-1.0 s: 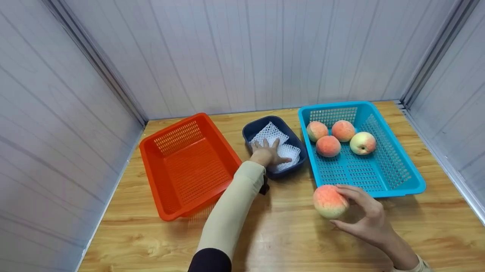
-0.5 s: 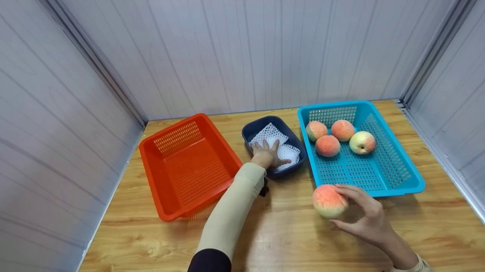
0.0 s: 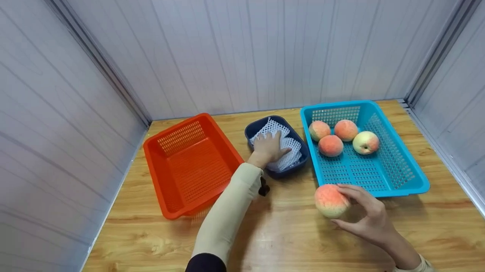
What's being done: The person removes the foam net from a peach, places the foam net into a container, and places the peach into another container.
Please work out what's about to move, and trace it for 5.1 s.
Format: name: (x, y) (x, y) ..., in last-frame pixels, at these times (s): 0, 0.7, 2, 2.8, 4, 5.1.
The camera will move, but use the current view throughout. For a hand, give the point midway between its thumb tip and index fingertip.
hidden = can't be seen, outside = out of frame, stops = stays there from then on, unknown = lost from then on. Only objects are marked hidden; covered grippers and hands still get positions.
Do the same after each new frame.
pink and yellow peach: (332, 200) (334, 199) (361, 134) (340, 110) (331, 114) (328, 116)
left hand: (283, 139) (307, 167) (325, 193) stops
right hand: (333, 204) (337, 202) (359, 134) (336, 109) (328, 111) (316, 107)

